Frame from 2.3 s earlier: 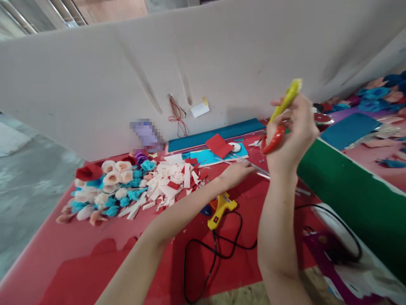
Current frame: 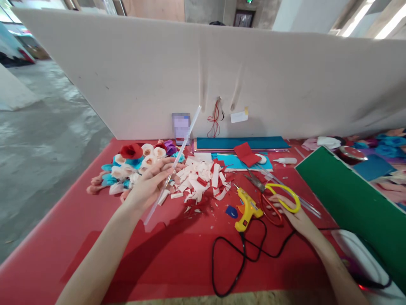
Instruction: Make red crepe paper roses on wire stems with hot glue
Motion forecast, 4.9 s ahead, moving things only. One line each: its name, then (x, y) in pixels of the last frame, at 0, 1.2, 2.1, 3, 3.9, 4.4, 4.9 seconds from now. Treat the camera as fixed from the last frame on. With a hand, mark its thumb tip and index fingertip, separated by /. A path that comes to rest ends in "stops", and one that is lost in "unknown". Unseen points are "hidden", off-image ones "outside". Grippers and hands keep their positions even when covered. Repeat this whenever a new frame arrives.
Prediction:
scissors with yellow and red handles: (271, 195) (278, 196) (220, 210) (220, 210) (223, 193) (263, 194) (271, 197)
translucent glue stick: (174, 164) (166, 157) (186, 189) (185, 191) (173, 200) (172, 204) (172, 203)
left hand: (175, 170)/(177, 160) (167, 162)/(166, 151) (194, 184)/(191, 184) (195, 184)/(193, 185) (196, 181)/(193, 182) (191, 176)/(189, 177) (192, 178)/(190, 176)
right hand: (278, 206)/(269, 197) (267, 202)/(260, 193) (221, 224)/(212, 218) (214, 216)/(213, 217) (214, 193)/(220, 196) (264, 191)/(266, 187) (232, 182)/(231, 175)

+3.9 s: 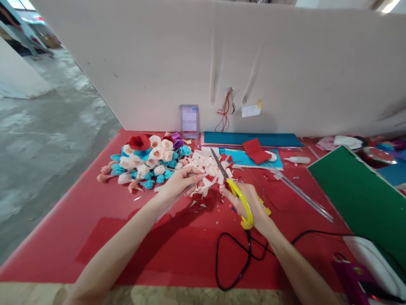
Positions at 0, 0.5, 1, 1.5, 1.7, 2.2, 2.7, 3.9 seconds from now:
scissors with yellow and red handles: (235, 191) (274, 193) (276, 195) (279, 198) stops
yellow hot glue gun: (265, 208) (265, 208) (265, 208) (265, 208) (265, 208) (265, 208) (263, 221) (271, 192)
translucent glue stick: (181, 194) (179, 198) (179, 197) (176, 194) (181, 196) (213, 202) (243, 197) outside
translucent glue stick offcut: hidden hidden hidden (223, 161) (245, 163) hidden hidden hidden
left hand: (204, 176)/(200, 176) (199, 171)/(197, 172) (200, 172)/(198, 170) (194, 168)/(192, 165) (199, 172)/(197, 170) (223, 188)/(222, 182) (253, 187)/(250, 179) (265, 217)/(257, 213)
right hand: (222, 189)/(227, 192) (273, 191)/(275, 186) (240, 179)/(239, 172) (224, 172)/(222, 165) (252, 170)/(253, 163) (257, 187)/(257, 182) (242, 194)/(238, 191) (377, 210)/(373, 214)

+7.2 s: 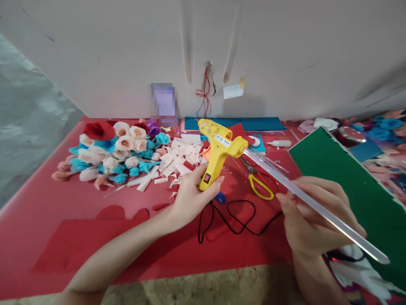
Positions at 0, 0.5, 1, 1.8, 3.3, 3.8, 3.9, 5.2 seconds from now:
yellow hot glue gun: (219, 147) (219, 145) (217, 144) (223, 150) (232, 148) (235, 155) (236, 155) (232, 158)
translucent glue stick: hidden (305, 197) (301, 195) (297, 198) (270, 211) (270, 196) (269, 194) (287, 216)
left hand: (221, 179)/(215, 181) (219, 179)/(215, 178) (218, 176)/(215, 176) (223, 181)/(216, 183) (215, 178)/(214, 175) (220, 189)/(214, 183) (220, 189)/(215, 182) (224, 190)/(220, 188)

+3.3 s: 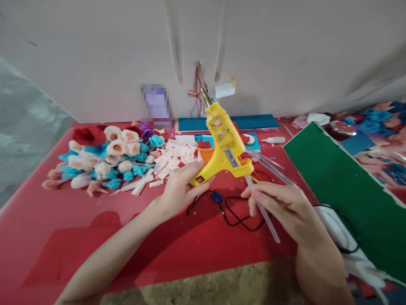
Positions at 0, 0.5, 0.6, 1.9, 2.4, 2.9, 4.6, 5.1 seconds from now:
yellow hot glue gun: (224, 147) (228, 154) (229, 154) (225, 157) (224, 153) (226, 157) (210, 172) (210, 172)
translucent glue stick: (261, 208) (261, 193) (260, 192) (278, 213) (272, 206) (273, 210) hidden hidden
left hand: (208, 178)/(207, 176) (213, 189)/(207, 184) (214, 189)/(208, 182) (218, 190)/(214, 188) (215, 186)/(214, 182) (217, 188)/(215, 183) (225, 198)/(235, 185) (186, 155)/(187, 149)
right hand: (255, 192)/(250, 205) (254, 196)/(257, 195) (257, 199)/(256, 203) (257, 183)/(252, 207) (257, 189)/(252, 194) (259, 190)/(258, 206) (213, 171)/(212, 157) (157, 162)/(157, 149)

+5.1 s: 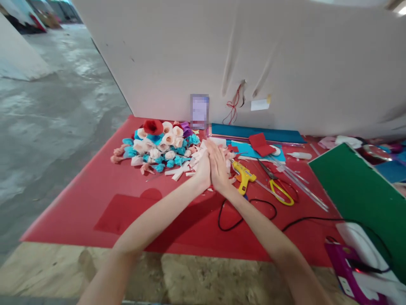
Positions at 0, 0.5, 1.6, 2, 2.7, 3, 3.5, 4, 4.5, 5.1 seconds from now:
red crepe rose on wire stem: hidden hidden (208, 181) (224, 169) (216, 182) (215, 183) (215, 183) (233, 174) (265, 168) (246, 183)
red crepe paper petal: hidden hidden hidden (194, 197) (186, 204) (183, 204) (175, 220) (203, 201) (235, 168) (234, 177)
red crepe paper sheet: (124, 213) (124, 213) (124, 213) (124, 213) (124, 213) (139, 214) (140, 222) (130, 206) stops
left hand: (228, 154)/(227, 149) (212, 153)/(213, 149) (191, 203)/(190, 202) (190, 194)/(189, 195) (187, 209)/(192, 200) (183, 209)/(186, 209) (177, 227)/(189, 228) (195, 205)/(203, 198) (242, 172)/(253, 170) (246, 176)/(255, 177)
right hand: (208, 154)/(207, 145) (198, 161)/(194, 149) (222, 185)/(220, 185) (232, 181)/(231, 181) (217, 194)/(218, 196) (216, 195)/(218, 197) (216, 196)/(217, 198) (224, 193)/(227, 198) (252, 185)/(248, 179) (247, 189)/(238, 186)

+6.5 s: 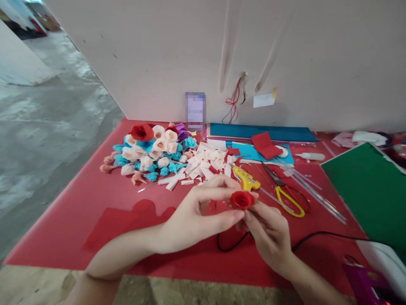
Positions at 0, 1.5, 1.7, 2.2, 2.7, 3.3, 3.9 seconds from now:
red crepe rose on wire stem: (242, 200) (249, 199) (248, 200) (241, 203) (234, 212) (244, 230) (243, 225)
red crepe paper petal: (237, 198) (247, 203) (247, 204) (245, 204) (237, 215) hidden hidden
left hand: (243, 213)/(261, 201) (244, 213)/(254, 213) (244, 212)/(254, 212) (248, 219)/(249, 211) (239, 229)/(252, 209) (231, 226)/(246, 229) (232, 225)/(240, 225)
right hand: (241, 215)/(236, 220) (242, 218)/(235, 232) (241, 218)/(236, 230) (244, 223)/(244, 239) (248, 230)/(258, 251) (252, 236)/(251, 250) (250, 231)/(250, 239)

